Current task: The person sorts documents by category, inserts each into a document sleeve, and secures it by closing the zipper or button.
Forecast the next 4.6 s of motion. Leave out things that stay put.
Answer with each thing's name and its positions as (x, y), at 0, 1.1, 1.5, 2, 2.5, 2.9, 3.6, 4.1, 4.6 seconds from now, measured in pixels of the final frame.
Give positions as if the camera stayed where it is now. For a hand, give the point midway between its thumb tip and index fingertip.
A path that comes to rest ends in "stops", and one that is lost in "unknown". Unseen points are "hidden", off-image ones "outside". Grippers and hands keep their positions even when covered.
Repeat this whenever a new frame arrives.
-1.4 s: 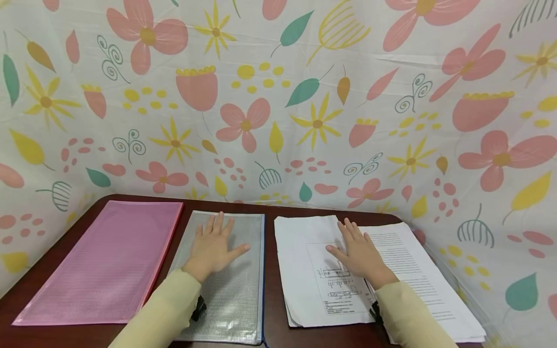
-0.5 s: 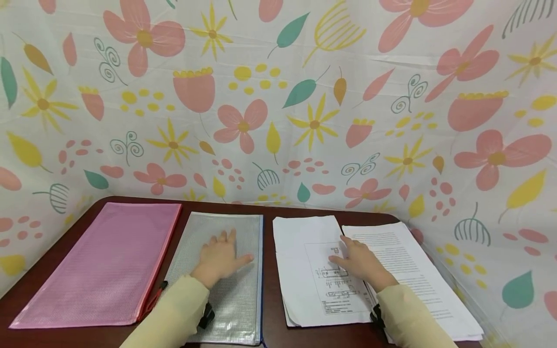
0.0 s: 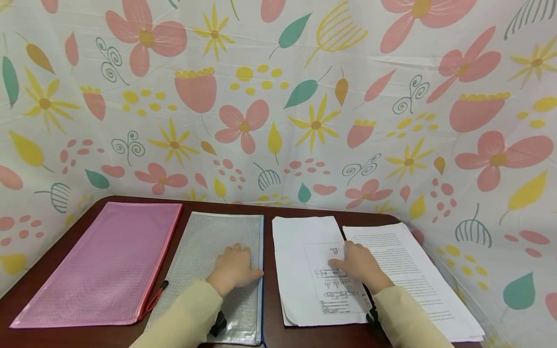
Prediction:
clear mesh document sleeve with blue zipper: (216, 271) (217, 264) (221, 260) (226, 259) stops
papers with technical diagram: (315, 268) (318, 263) (322, 257) (315, 257) (305, 250) (299, 249) (299, 251) (295, 252) (300, 253)
left hand: (263, 264) (267, 265) (268, 260) (270, 259) (271, 259) (273, 257) stops
right hand: (346, 254) (359, 248) (364, 246) (352, 243) (343, 237) (337, 239) (343, 245) stops

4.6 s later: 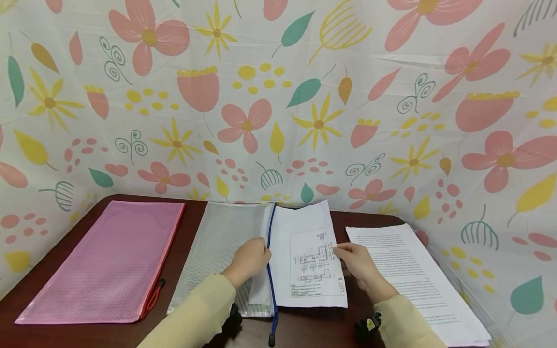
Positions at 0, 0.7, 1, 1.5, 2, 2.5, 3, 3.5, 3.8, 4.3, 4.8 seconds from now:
clear mesh document sleeve with blue zipper: (229, 254) (232, 256) (233, 256) (234, 256) (235, 255) (235, 255) (236, 255) stops
papers with technical diagram: (302, 253) (296, 255) (299, 258) (298, 255) (298, 257) (291, 257) (295, 253) (289, 254) (286, 255) (292, 255) (283, 254)
left hand: (275, 254) (277, 255) (278, 256) (280, 256) (281, 255) (281, 254) (281, 253) (283, 254) stops
right hand: (342, 248) (338, 249) (339, 251) (338, 247) (341, 248) (335, 246) (337, 244) (332, 246) (331, 245) (335, 247) (328, 248)

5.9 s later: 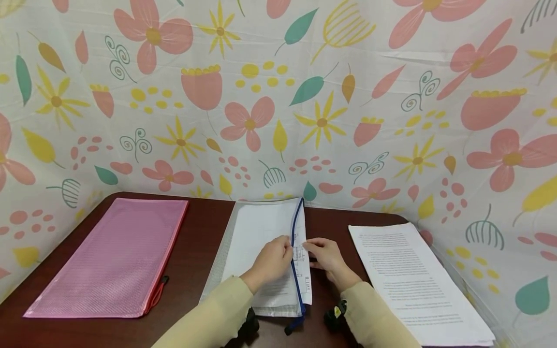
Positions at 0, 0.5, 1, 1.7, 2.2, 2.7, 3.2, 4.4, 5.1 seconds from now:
left hand: (300, 250) (304, 248) (301, 244) (313, 283) unknown
right hand: (313, 243) (309, 243) (309, 269) (325, 316) (321, 307) (319, 299) (320, 291) (320, 278) (319, 270)

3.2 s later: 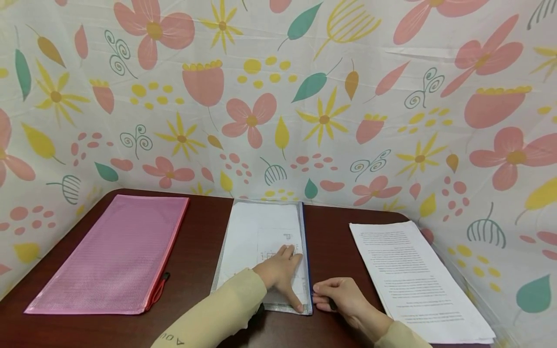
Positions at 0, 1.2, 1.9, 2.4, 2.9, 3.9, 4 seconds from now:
right hand: (321, 289) (321, 276) (320, 267) (321, 261) (320, 255) (323, 243) (324, 243)

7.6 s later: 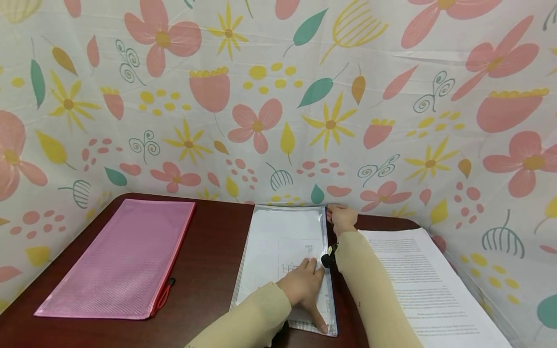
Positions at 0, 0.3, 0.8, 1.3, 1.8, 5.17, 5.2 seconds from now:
clear mesh document sleeve with blue zipper: (287, 262) (288, 263) (296, 265) (301, 265) stops
pink mesh document sleeve with red zipper: (128, 254) (128, 254) (128, 254) (128, 254) (128, 254) (198, 252) (200, 252)
papers with technical diagram: (288, 261) (288, 261) (297, 264) (302, 264) stops
left hand: (333, 297) (334, 297) (346, 298) (349, 286) (302, 258) (239, 249) (240, 250)
right hand: (339, 205) (342, 211) (352, 221) (371, 240) (399, 259) unknown

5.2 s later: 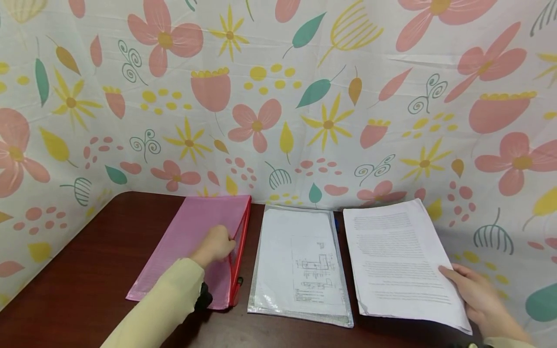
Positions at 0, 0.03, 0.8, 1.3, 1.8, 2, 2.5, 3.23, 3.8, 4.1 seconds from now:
pink mesh document sleeve with red zipper: (198, 248) (200, 248) (220, 252) (233, 253) (243, 254) (248, 255) stops
stack of printed text pages: hidden hidden hidden (351, 258) (343, 260) (344, 262) (333, 258) (327, 251) (326, 253) (321, 258)
left hand: (239, 246) (240, 247) (261, 250) (274, 250) (284, 252) (289, 253) stops

